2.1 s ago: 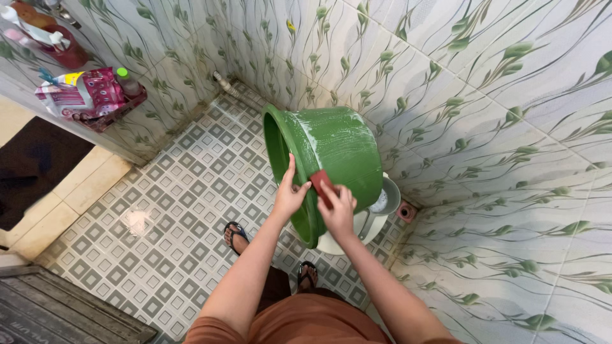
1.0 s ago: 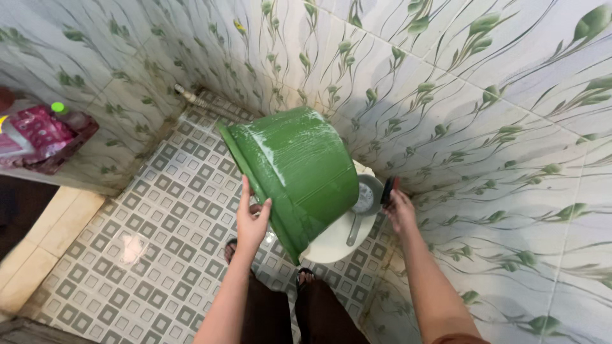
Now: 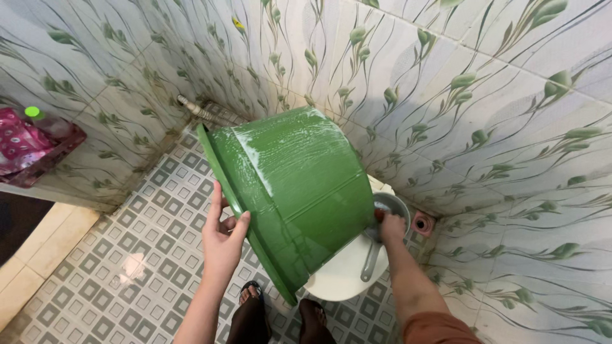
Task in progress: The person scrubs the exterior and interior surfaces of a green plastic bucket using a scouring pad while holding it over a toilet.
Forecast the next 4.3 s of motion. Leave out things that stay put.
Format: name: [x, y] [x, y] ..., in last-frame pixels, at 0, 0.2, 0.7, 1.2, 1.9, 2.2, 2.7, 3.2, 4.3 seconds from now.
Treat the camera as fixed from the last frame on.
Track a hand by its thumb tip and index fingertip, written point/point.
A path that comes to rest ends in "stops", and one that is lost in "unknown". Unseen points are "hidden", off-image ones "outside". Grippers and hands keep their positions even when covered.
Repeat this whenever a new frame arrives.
green plastic bucket: [290, 195] [290, 195] [275, 202] [262, 211] [262, 211] [264, 209] [263, 210] [262, 202] [267, 214]
red scouring pad: [380, 216] [379, 215] [351, 196] [257, 217] [291, 206] [298, 192] [339, 185] [333, 190] [245, 213]
left hand: [246, 215]/[214, 181] [248, 216]/[216, 182] [250, 223]/[214, 192] [246, 245]/[206, 210] [242, 249]/[208, 213] [250, 248]/[215, 212] [250, 246]/[217, 213] [265, 259]/[253, 245] [253, 254]/[218, 220]
right hand: [372, 225]/[377, 215] [373, 219]/[382, 210] [353, 216]/[361, 192] [270, 241]/[258, 217] [301, 228]/[292, 205] [298, 212]/[299, 189] [332, 202]/[341, 180] [325, 208]/[337, 185] [252, 236]/[245, 212]

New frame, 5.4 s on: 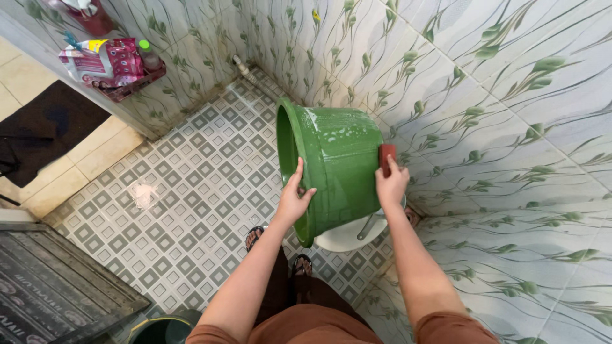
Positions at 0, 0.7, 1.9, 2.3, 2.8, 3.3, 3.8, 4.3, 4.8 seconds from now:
red scouring pad: [387, 158] [383, 159] [317, 150] [354, 170] [319, 172] [383, 165] [362, 166] [315, 157] [363, 147]
right hand: [376, 170]/[385, 155] [373, 170]/[386, 153] [316, 166]/[317, 144] [353, 186]/[354, 164] [317, 192]/[320, 169] [372, 174]/[388, 159] [359, 182]/[364, 161] [313, 176]/[315, 154] [356, 158]/[366, 143]

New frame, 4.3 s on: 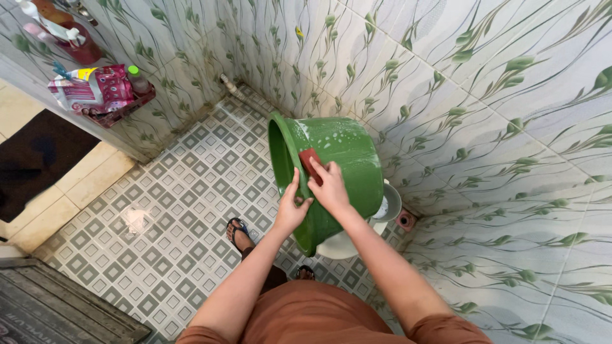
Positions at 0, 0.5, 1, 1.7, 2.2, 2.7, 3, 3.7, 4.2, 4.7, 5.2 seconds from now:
red scouring pad: [311, 163] [357, 150] [365, 145] [359, 140] [310, 164] [337, 168] [342, 176] [359, 178] [317, 183] [324, 190] [329, 189]
left hand: [312, 201]/[294, 167] [314, 207]/[298, 172] [315, 207]/[298, 172] [315, 207]/[299, 172] [310, 200]/[291, 167] [312, 192]/[293, 160] [308, 194]/[291, 161] [309, 192]/[292, 159] stops
right hand: [311, 181]/[311, 160] [351, 161]/[359, 146] [360, 158]/[367, 141] [357, 153]/[362, 136] [314, 184]/[312, 162] [333, 183]/[339, 163] [342, 193]/[339, 173] [356, 191]/[361, 170] [315, 200]/[317, 177] [325, 207]/[324, 186] [325, 209]/[332, 185]

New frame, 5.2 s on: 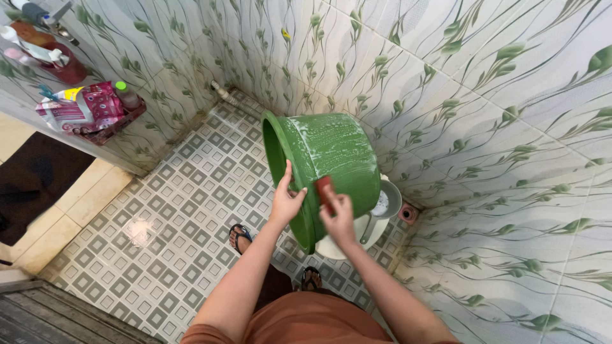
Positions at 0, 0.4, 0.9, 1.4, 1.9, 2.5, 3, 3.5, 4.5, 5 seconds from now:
green plastic bucket: [321, 173] [320, 175] [323, 174] [321, 176] [319, 176] [322, 174] [323, 173] [320, 172] [328, 183] [327, 182]
red scouring pad: [325, 191] [374, 179] [334, 193] [318, 202] [356, 181] [312, 171] [313, 169] [319, 198] [323, 191] [382, 179]
left hand: [304, 191]/[285, 160] [306, 190]/[285, 159] [305, 191]/[285, 159] [303, 190]/[282, 159] [305, 192]/[285, 160] [306, 192]/[286, 161] [307, 192]/[287, 159] [311, 198]/[302, 192] [310, 183]/[306, 174] [308, 187]/[292, 160]
right hand: [323, 211]/[328, 187] [367, 191]/[376, 171] [337, 209]/[336, 189] [318, 218]/[320, 196] [348, 195]/[359, 176] [313, 190]/[312, 168] [312, 186]/[314, 164] [316, 216]/[320, 194] [318, 203]/[325, 185] [371, 187]/[379, 172]

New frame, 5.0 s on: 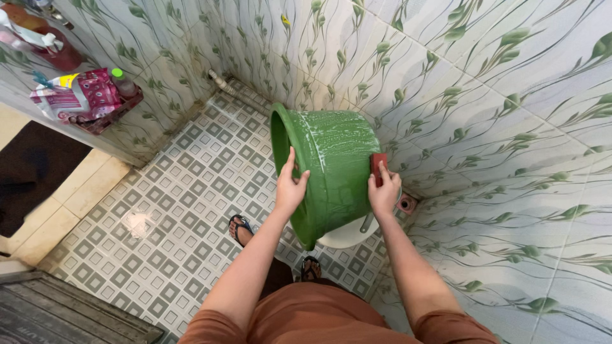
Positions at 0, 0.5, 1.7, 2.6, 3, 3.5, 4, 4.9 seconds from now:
red scouring pad: [380, 167] [352, 170] [310, 148] [306, 146] [368, 147] [323, 167] [337, 165] [351, 170]
left hand: [307, 175]/[290, 148] [306, 172]/[290, 146] [309, 176]/[291, 149] [308, 177]/[290, 150] [311, 179]/[293, 152] [314, 187]/[288, 148] stops
right hand: [369, 176]/[377, 160] [352, 184]/[354, 165] [311, 160]/[311, 143] [309, 158]/[309, 141] [366, 158]/[370, 143] [325, 182]/[324, 162] [335, 180]/[338, 162] [349, 182]/[352, 164]

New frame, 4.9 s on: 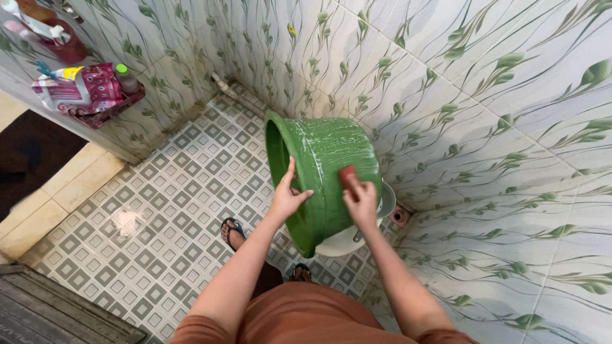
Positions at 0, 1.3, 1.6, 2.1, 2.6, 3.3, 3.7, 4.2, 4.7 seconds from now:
red scouring pad: [349, 181] [306, 148] [316, 179] [371, 148] [342, 143] [354, 144] [314, 168] [346, 164] [379, 175]
right hand: [347, 192]/[351, 174] [306, 161]/[307, 143] [317, 195]/[315, 175] [362, 156]/[370, 142] [342, 156]/[344, 140] [353, 155]/[355, 140] [315, 184]/[316, 164] [342, 175]/[349, 157] [370, 183]/[382, 167]

